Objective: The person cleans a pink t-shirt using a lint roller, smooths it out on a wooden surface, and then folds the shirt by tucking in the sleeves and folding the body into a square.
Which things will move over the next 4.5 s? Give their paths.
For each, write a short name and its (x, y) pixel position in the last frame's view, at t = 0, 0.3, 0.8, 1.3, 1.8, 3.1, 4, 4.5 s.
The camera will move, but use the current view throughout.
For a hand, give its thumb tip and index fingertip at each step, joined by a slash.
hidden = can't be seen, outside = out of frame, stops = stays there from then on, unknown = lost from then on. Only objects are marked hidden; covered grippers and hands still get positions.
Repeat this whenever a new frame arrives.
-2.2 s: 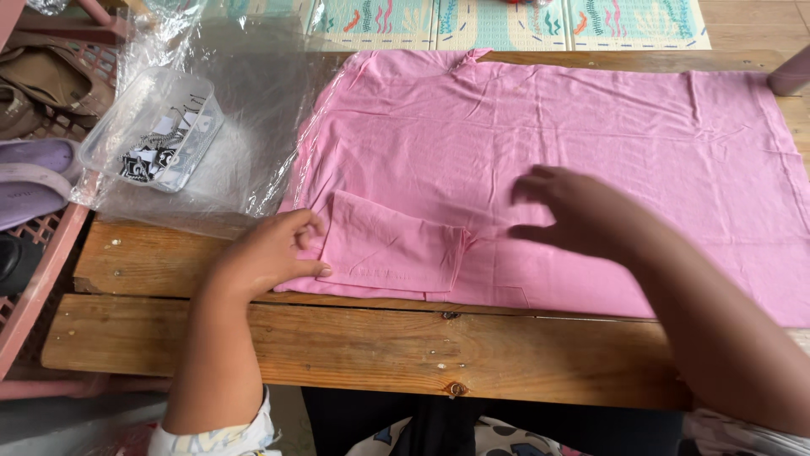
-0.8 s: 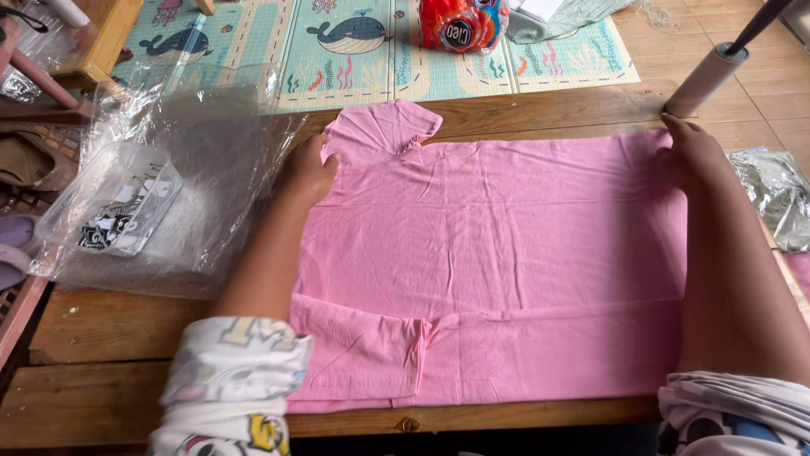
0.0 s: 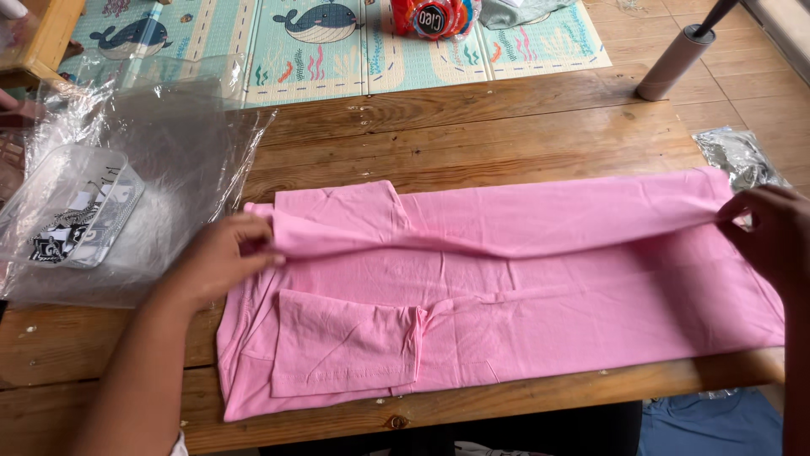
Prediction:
pink t-shirt: (494, 285) (491, 292) (499, 237) (495, 227) (480, 225) (488, 227) stops
lint roller with dark handle: (686, 51) (686, 51) (686, 51) (686, 51) (686, 51) (686, 51) (618, 132) (494, 195)
left hand: (281, 261)/(280, 238) (300, 263)/(281, 252) (363, 232)/(346, 180) (317, 211)/(286, 175) (295, 222)/(300, 193) (366, 254)/(366, 204) (355, 234)/(346, 184) (368, 242)/(358, 191)
right hand: (717, 220)/(719, 218) (661, 234)/(681, 193) (580, 167)/(601, 122) (513, 157)/(518, 123) (403, 191)/(394, 180) outside (628, 180)/(629, 162) (528, 234)/(521, 214)

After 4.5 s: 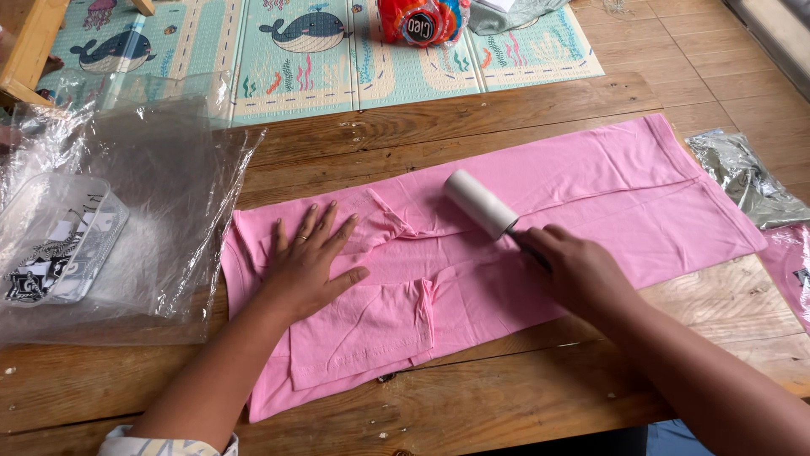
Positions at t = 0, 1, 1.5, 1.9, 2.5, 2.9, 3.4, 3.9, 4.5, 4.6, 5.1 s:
lint roller with dark handle: (494, 215) (644, 159) (514, 316) (749, 243) (676, 259) (573, 310) (767, 238) (742, 70) (653, 65) stops
left hand: (366, 268)/(354, 214) (364, 273)/(354, 216) (368, 312)/(355, 219) stops
right hand: (530, 254)/(522, 234) (645, 203)/(646, 190) (556, 368)/(545, 348) (740, 289)/(753, 281) (685, 317)/(689, 302) (615, 365)/(605, 346) (761, 283)/(778, 272) (774, 56)/(780, 49) (679, 47)/(721, 24) (681, 90)/(712, 79) (672, 168)/(707, 176)

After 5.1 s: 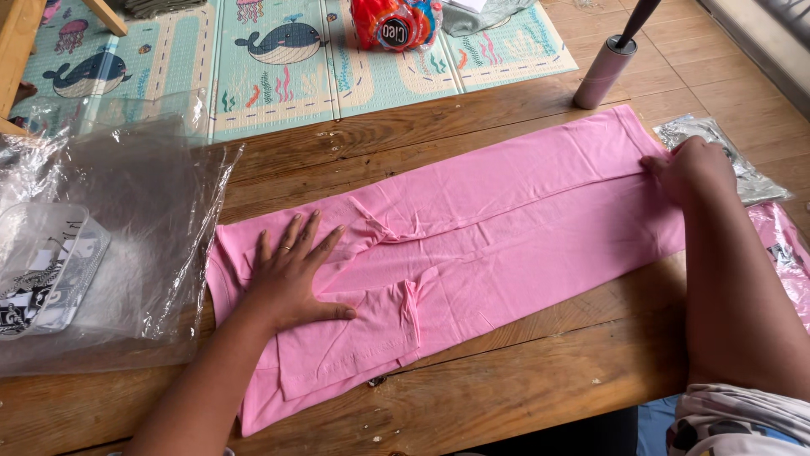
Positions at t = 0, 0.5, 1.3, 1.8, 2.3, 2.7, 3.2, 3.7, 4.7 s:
pink t-shirt: (466, 253) (453, 256) (419, 259) (434, 269) (439, 268) (440, 269) (470, 334) (400, 298) (443, 264)
left hand: (355, 315)/(339, 228) (354, 314)/(338, 227) (392, 356)/(365, 256) (395, 345)/(379, 243) (625, 367)/(626, 341) (631, 324)/(633, 323) (509, 405)/(510, 370) (297, 318)/(295, 306) (339, 225)/(313, 201)
right hand: (643, 158)/(676, 163) (611, 167)/(616, 158) (522, 189)/(527, 147) (580, 178)/(589, 162) (588, 177)/(586, 150) (628, 175)/(594, 158) (596, 184)/(585, 199) (366, 181)/(369, 176) (462, 169)/(458, 130)

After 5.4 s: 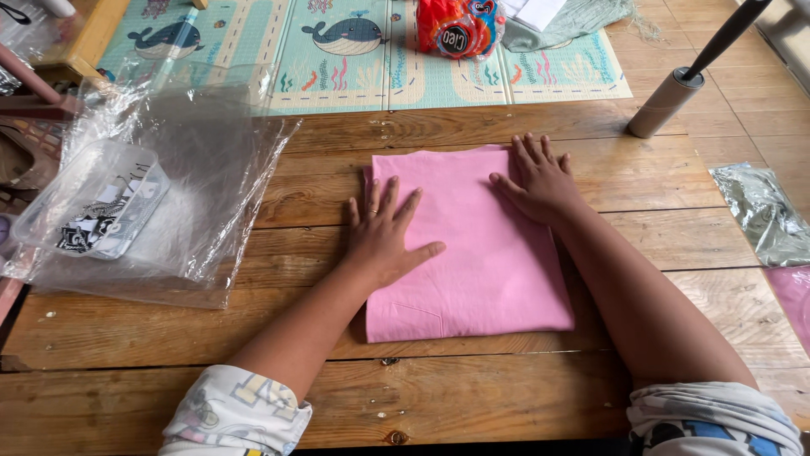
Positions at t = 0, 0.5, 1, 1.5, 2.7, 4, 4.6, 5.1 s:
lint roller with dark handle: (676, 92) (676, 92) (622, 41) (430, 221) (436, 250) (472, 208) (482, 230) (541, 275)
left hand: (443, 248)/(417, 191) (467, 377)/(493, 300) (454, 422)/(498, 332) (417, 406)/(469, 353) (423, 436)/(472, 353) (435, 404)/(466, 350) (438, 334)/(427, 271) (433, 327)/(420, 254)
right hand: (494, 177)/(514, 137) (742, 48)/(789, 36) (614, 87)/(614, 88) (482, 220)/(468, 220) (488, 234)/(471, 236) (524, 208)/(514, 212) (534, 218)/(524, 215) (585, 244)/(570, 248)

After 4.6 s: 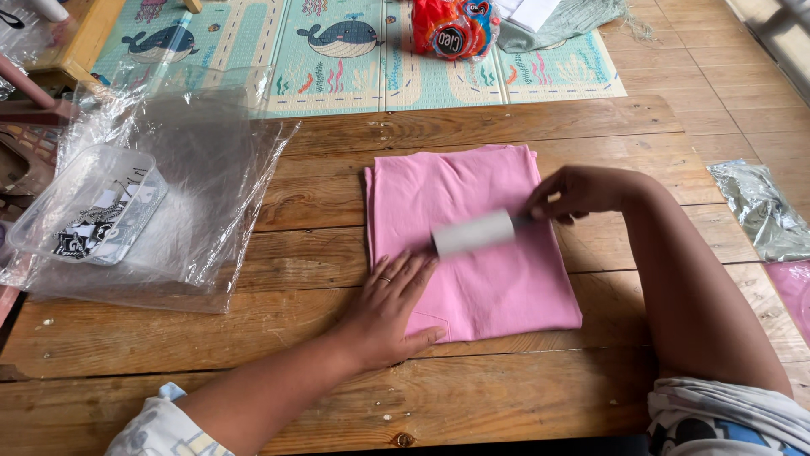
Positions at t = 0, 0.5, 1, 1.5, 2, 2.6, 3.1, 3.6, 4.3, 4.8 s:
pink t-shirt: (468, 243) (468, 243) (468, 243) (468, 243) (468, 243) (468, 243) (468, 243) (468, 243) (621, 159) (473, 224)
lint roller with dark handle: (486, 229) (546, 274) (518, 179) (509, 147) (514, 215) (682, 147) (665, 171) stops
left hand: (444, 335)/(432, 271) (439, 328)/(424, 255) (431, 319)/(416, 246) (426, 321)/(416, 248) (426, 315)/(417, 245) (427, 314)/(417, 244) (426, 314)/(416, 245) (428, 317)/(415, 246) (409, 273)/(407, 239) (409, 274)/(385, 244)
right hand: (537, 217)/(527, 213) (589, 242)/(574, 246) (572, 186)/(565, 188) (551, 165)/(551, 160) (563, 205)/(559, 209) (730, 59)/(748, 45) (660, 85)/(731, 43) (535, 166)/(526, 169) (601, 79)/(571, 21) (506, 124)/(517, 48)

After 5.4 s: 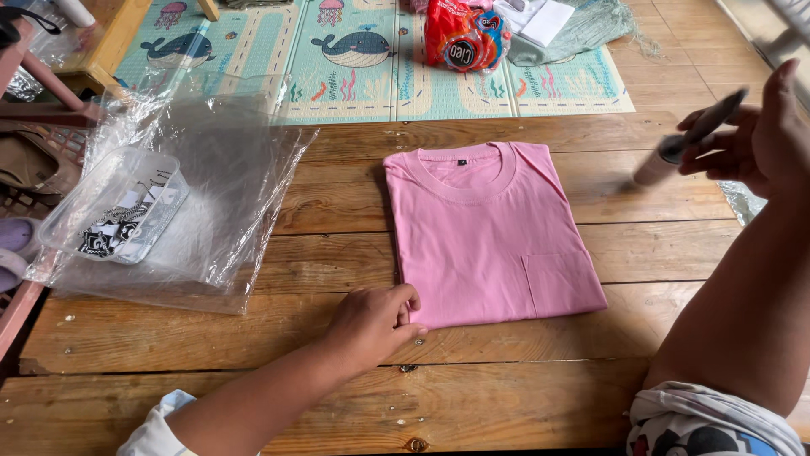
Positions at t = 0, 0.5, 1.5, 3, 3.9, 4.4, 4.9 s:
lint roller with dark handle: (671, 152) (465, 257) (429, 169) (512, 265) (482, 162) (544, 212) (556, 271)
left hand: (424, 334)/(411, 312) (443, 366)/(443, 334) (437, 383)/(434, 361) (456, 375)/(469, 327) (455, 375)/(473, 326) stops
right hand: (788, 63)/(683, 128) (521, 239)/(509, 243) (473, 183)/(465, 184) (554, 233)/(539, 233) (530, 176)/(520, 174) (596, 216)/(588, 220) (603, 247)/(587, 248)

